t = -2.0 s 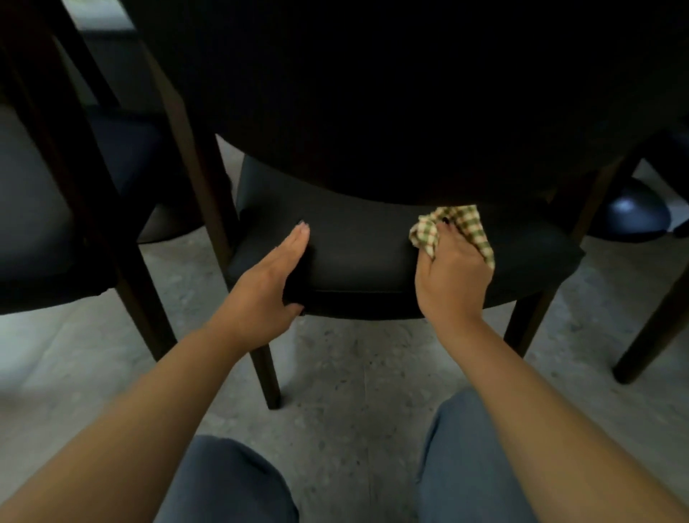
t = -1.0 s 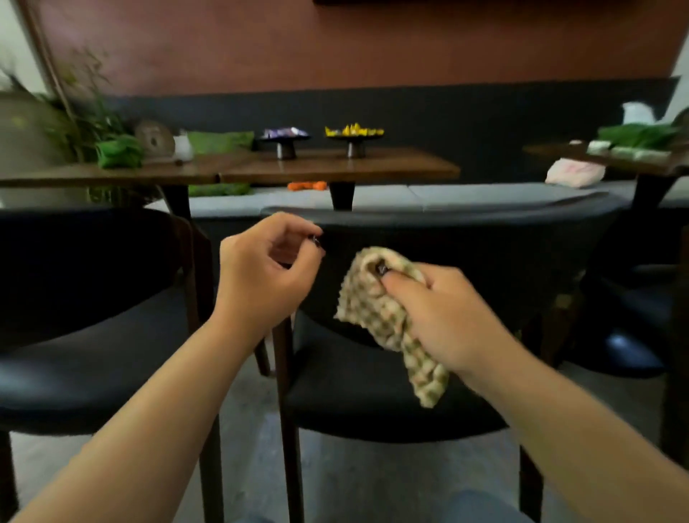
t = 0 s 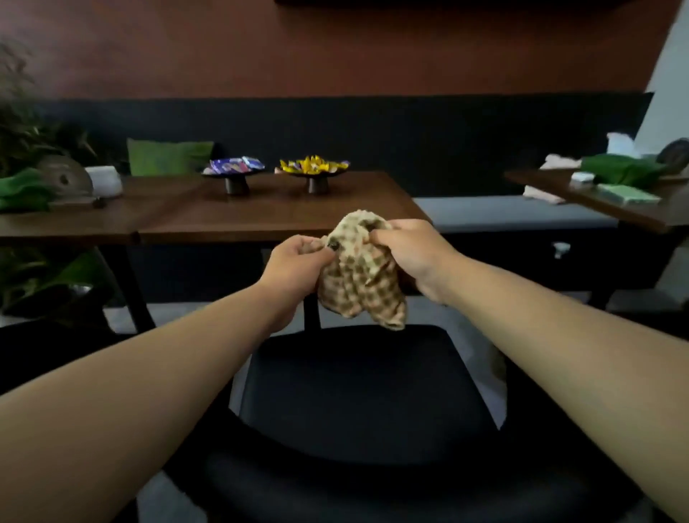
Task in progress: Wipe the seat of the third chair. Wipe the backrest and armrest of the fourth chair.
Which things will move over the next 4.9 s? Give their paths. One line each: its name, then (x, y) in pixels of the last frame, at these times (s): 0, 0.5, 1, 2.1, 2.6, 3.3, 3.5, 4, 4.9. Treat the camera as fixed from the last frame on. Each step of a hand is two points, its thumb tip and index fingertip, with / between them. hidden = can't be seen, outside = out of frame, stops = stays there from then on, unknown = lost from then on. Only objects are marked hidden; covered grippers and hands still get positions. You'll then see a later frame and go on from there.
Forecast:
green and beige checkered cloth: (361, 270) (353, 304) (347, 323) (350, 311) (338, 322) outside outside outside outside
left hand: (332, 250)/(331, 250) (316, 272)/(314, 276) (363, 302)/(341, 295) (321, 299)/(329, 294) (297, 290)/(307, 288) outside outside outside outside
right hand: (366, 236)/(355, 245) (362, 276)/(380, 299) (376, 295)/(374, 299) (402, 311)/(393, 301) (399, 320)/(389, 317) outside outside outside outside

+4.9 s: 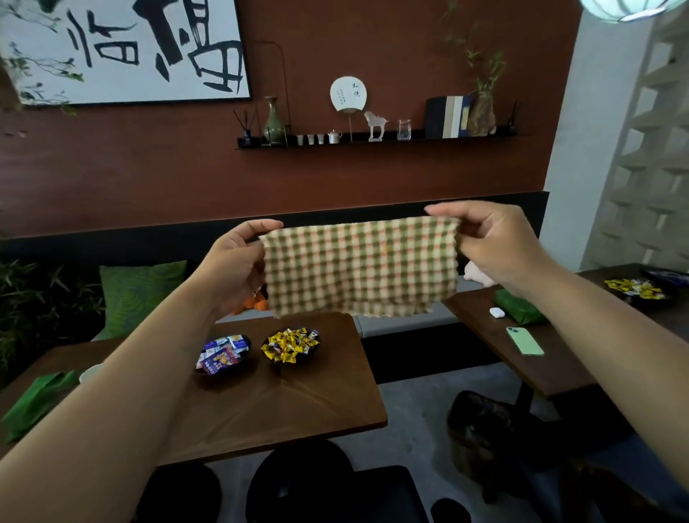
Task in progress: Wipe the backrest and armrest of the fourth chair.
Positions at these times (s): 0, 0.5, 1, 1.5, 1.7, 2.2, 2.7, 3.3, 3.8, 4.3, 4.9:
green and beige checkered cloth: (361, 266) (366, 287) (362, 337) (318, 404) (306, 427) (303, 497) (302, 466) (279, 503) outside outside (306, 472)
left hand: (276, 243)/(284, 231) (289, 258)/(300, 251) (320, 326)/(311, 309) (292, 360)/(321, 366) (294, 408)/(303, 397) (271, 483)/(271, 472) outside/(253, 522) outside outside outside outside/(263, 518)
right hand: (439, 236)/(428, 210) (457, 258)/(443, 262) (410, 311)/(412, 291) (325, 380)/(309, 356) (326, 400)/(317, 375) (307, 485)/(309, 479) (303, 470)/(306, 460) (271, 522)/(263, 507) outside outside (314, 477)/(307, 465)

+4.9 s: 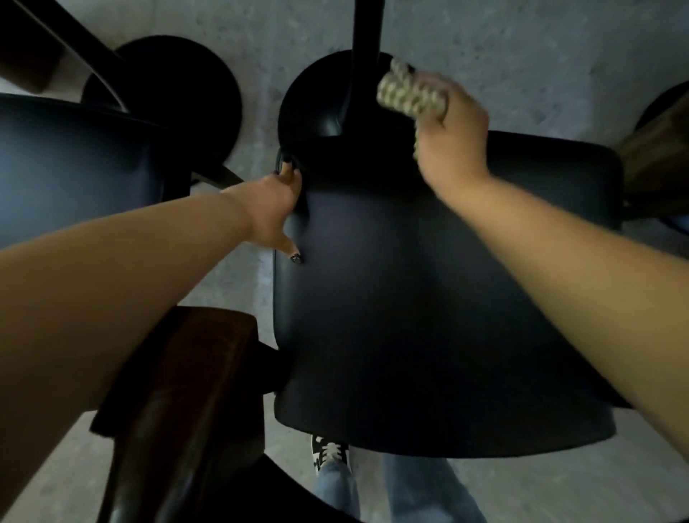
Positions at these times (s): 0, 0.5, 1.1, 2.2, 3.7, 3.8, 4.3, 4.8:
green and beige checkered cloth: (411, 99) (362, 178) (343, 340) (417, 155) (388, 407) (408, 381) (481, 151) (451, 315)
left hand: (300, 258)/(297, 162) (299, 273)/(298, 172) (302, 256)/(302, 166) (336, 277)/(329, 187) (357, 312)/(398, 225) (371, 318)/(399, 223) (369, 314)/(394, 223) (366, 318)/(393, 233)
right hand: (430, 117)/(414, 81) (346, 216)/(330, 182) (341, 381)/(310, 356) (400, 187)/(385, 155) (408, 409)/(392, 404) (432, 365)/(411, 368) (460, 179)/(452, 135) (435, 352)/(421, 300)

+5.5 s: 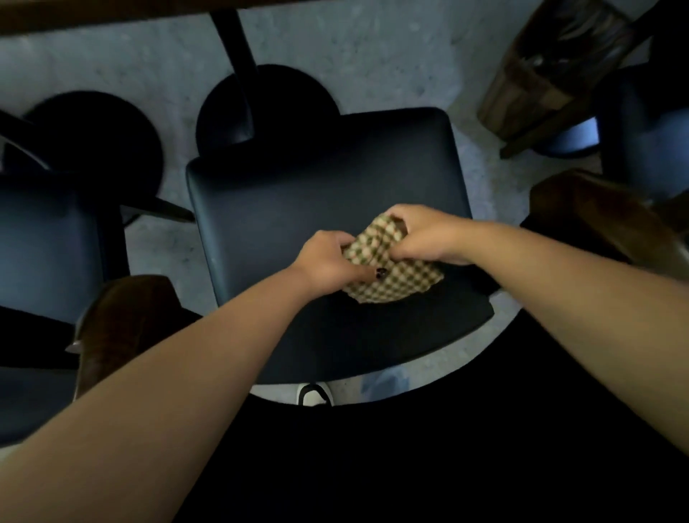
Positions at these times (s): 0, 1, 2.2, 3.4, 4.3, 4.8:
green and beige checkered cloth: (390, 264) (432, 126) (391, 129) (451, 294) (392, 136) (407, 252)
left hand: (376, 275)/(366, 261) (430, 150)/(445, 111) (367, 141)/(396, 114) (432, 315)/(466, 297) (401, 155)/(409, 129) (405, 282)/(427, 251)
right hand: (382, 258)/(373, 237) (497, 174)/(486, 170) (479, 199)/(474, 205) (475, 217)/(461, 188) (434, 130)/(431, 118) (441, 174)/(434, 153)

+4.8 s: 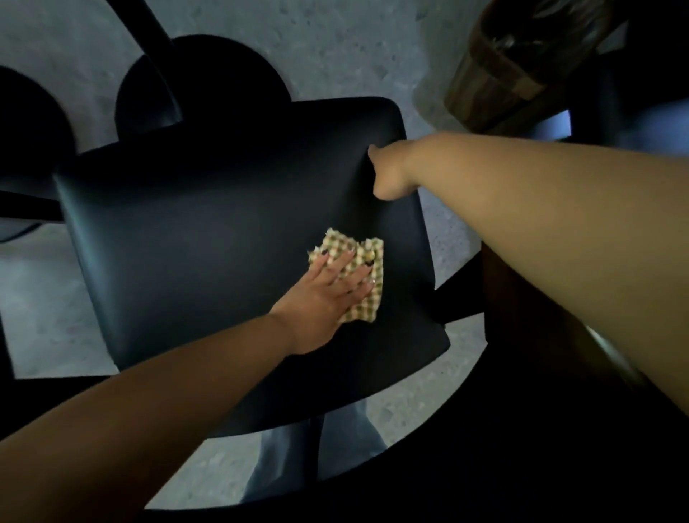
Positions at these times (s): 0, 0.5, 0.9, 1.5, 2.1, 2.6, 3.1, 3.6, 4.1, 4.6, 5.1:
green and beige checkered cloth: (349, 274) (341, 362) (266, 234) (250, 118) (274, 197) (295, 320) (296, 386) (339, 145) (348, 175) (341, 290) (257, 313)
left hand: (346, 311)/(372, 274) (326, 395)/(362, 370) (247, 227)/(253, 214) (224, 140)/(232, 96) (246, 217)/(255, 181) (267, 338)/(282, 300) (265, 411)/(290, 373) (304, 157)/(328, 110) (323, 190)/(331, 155) (320, 314)/(328, 276) (224, 310)/(270, 281)
right hand: (386, 182)/(380, 152) (369, 294)/(353, 232) (273, 226)/(257, 212) (283, 118)/(260, 83) (298, 219)/(277, 181) (315, 350)/(296, 305) (316, 413)/(308, 394) (366, 139)/(346, 107) (358, 200)/(361, 162) (344, 313)/(347, 278) (284, 322)/(286, 318)

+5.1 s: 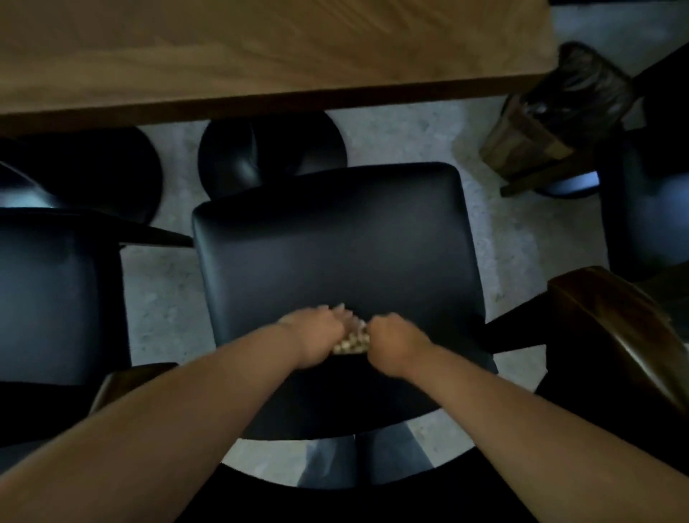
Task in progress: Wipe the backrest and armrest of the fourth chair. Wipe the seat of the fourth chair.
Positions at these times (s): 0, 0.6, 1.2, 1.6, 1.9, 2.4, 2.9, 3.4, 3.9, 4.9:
green and beige checkered cloth: (352, 336) (260, 218) (299, 298) (322, 351) (335, 394) (451, 435) hidden hidden hidden hidden
left hand: (327, 332)/(359, 311) (235, 230)/(247, 200) (272, 309)/(280, 297) (305, 354)/(304, 348) (312, 411)/(317, 396) (381, 440)/(393, 443) unknown
right hand: (379, 346)/(375, 342) (283, 233)/(264, 205) (313, 322)/(296, 290) (338, 381)/(320, 349) (351, 413)/(344, 397) (482, 429)/(473, 408) unknown

